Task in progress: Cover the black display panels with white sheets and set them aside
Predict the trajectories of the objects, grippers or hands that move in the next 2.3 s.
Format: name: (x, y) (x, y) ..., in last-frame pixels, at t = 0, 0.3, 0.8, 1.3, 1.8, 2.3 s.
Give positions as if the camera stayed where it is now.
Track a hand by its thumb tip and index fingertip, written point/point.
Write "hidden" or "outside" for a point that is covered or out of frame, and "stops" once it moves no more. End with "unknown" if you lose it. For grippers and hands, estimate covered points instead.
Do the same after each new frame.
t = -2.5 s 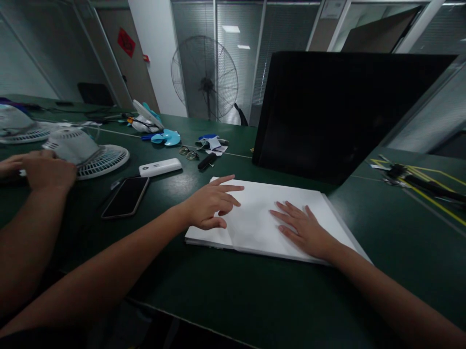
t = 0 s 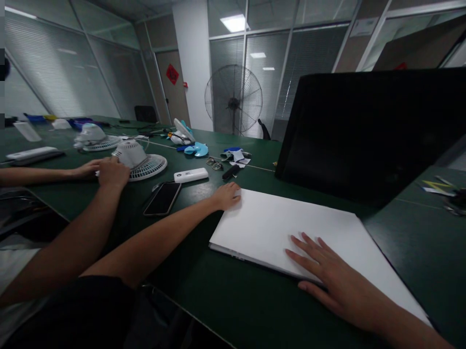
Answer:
translucent white sheet: (299, 238) (299, 238) (299, 238) (299, 238) (299, 230) (313, 222)
left hand: (239, 197)/(240, 190) (240, 197)/(243, 191) (239, 198)/(244, 192) (239, 195)/(245, 192) (226, 197)/(242, 192) (237, 204)/(245, 196)
right hand: (300, 286)/(284, 254) (301, 286)/(283, 257) (298, 283)/(286, 244) (312, 281)/(296, 271) (342, 292)/(312, 271) (333, 260)/(326, 254)

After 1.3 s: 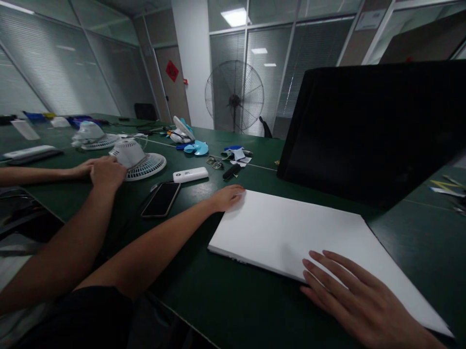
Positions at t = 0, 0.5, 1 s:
translucent white sheet: (302, 238) (305, 235) (321, 227)
left hand: (241, 196)/(247, 193) (228, 197)/(244, 192) (238, 205)/(248, 196)
right hand: (321, 291)/(303, 280) (356, 307)/(322, 281) (344, 269)/(338, 263)

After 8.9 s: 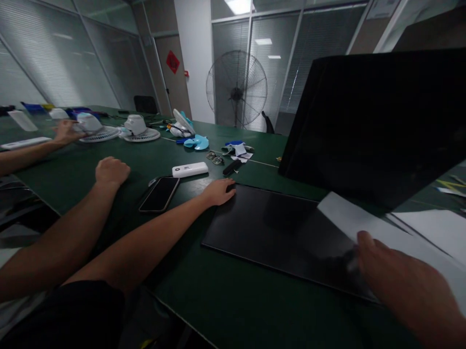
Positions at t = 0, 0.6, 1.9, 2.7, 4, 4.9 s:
grayish-white film sheet: (400, 247) (326, 237) (297, 230) (293, 235) (293, 235) hidden
opaque white sheet: (441, 231) (441, 231) (441, 231) (459, 233) (301, 239) (304, 240)
left hand: (234, 190)/(236, 183) (237, 183)/(235, 177) (235, 193)/(240, 187) (235, 192)/(240, 187) (245, 204)/(246, 191) (247, 201)/(246, 191)
right hand: (361, 258)/(358, 261) (271, 253)/(261, 240) unknown

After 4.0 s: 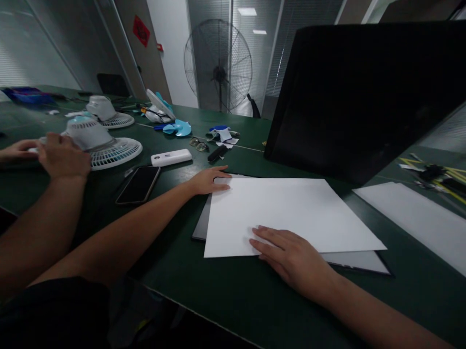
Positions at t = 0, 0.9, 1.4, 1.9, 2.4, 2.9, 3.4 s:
translucent white sheet: (422, 218) (449, 243) (356, 240) (299, 216) (284, 213) stops
left hand: (230, 189)/(231, 177) (232, 186)/(232, 177) (229, 182)/(232, 176) (230, 190)/(228, 160) (225, 183)/(233, 178) (225, 180)/(231, 179) (218, 181)/(231, 177)
right hand: (264, 259)/(248, 244) (379, 215)/(382, 217) (295, 240)/(279, 228) (264, 263)/(251, 238) (283, 252)/(275, 226) (284, 253)/(277, 219) (283, 252)/(277, 219)

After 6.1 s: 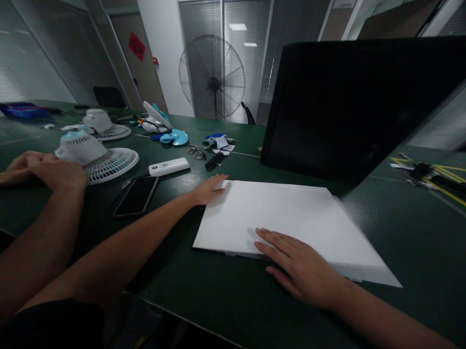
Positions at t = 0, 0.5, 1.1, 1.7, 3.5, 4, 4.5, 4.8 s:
black display panel: (278, 256) (278, 256) (278, 256) (276, 249) hidden hidden hidden (379, 262)
left hand: (225, 190)/(228, 177) (223, 189)/(230, 183) (222, 189)/(231, 183) (220, 184)/(228, 184) (227, 192)/(237, 188) (230, 192)/(238, 182) stops
right hand: (271, 268)/(255, 244) (276, 256)/(264, 242) (272, 262)/(269, 234) (299, 269)/(285, 258) unknown

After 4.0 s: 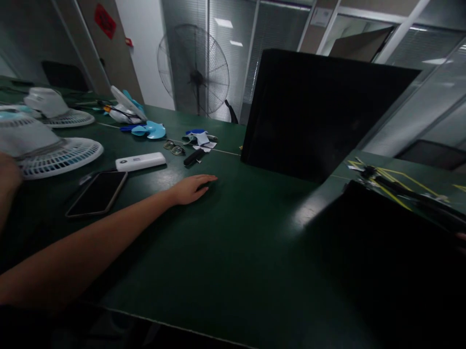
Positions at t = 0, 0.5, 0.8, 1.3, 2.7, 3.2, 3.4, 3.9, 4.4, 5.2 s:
black display panel: hidden hidden (330, 246) (379, 211) (243, 223) (251, 260) stops
grayish-white film sheet: hidden (418, 228) (418, 228) (418, 228) (418, 228) (318, 220) (299, 219) (270, 216) (253, 224) (257, 225)
opaque white sheet: hidden hidden hidden hidden (365, 203) (365, 203) (365, 203) (365, 203) (365, 203) (382, 214)
left hand: (208, 189)/(218, 180) (209, 190)/(218, 179) (209, 190)/(218, 179) (208, 189)/(218, 178) (207, 186)/(213, 180) (211, 195)/(213, 180) (211, 194)/(212, 179) (205, 178)/(209, 169) (210, 192)/(209, 180) (204, 190)/(211, 182)

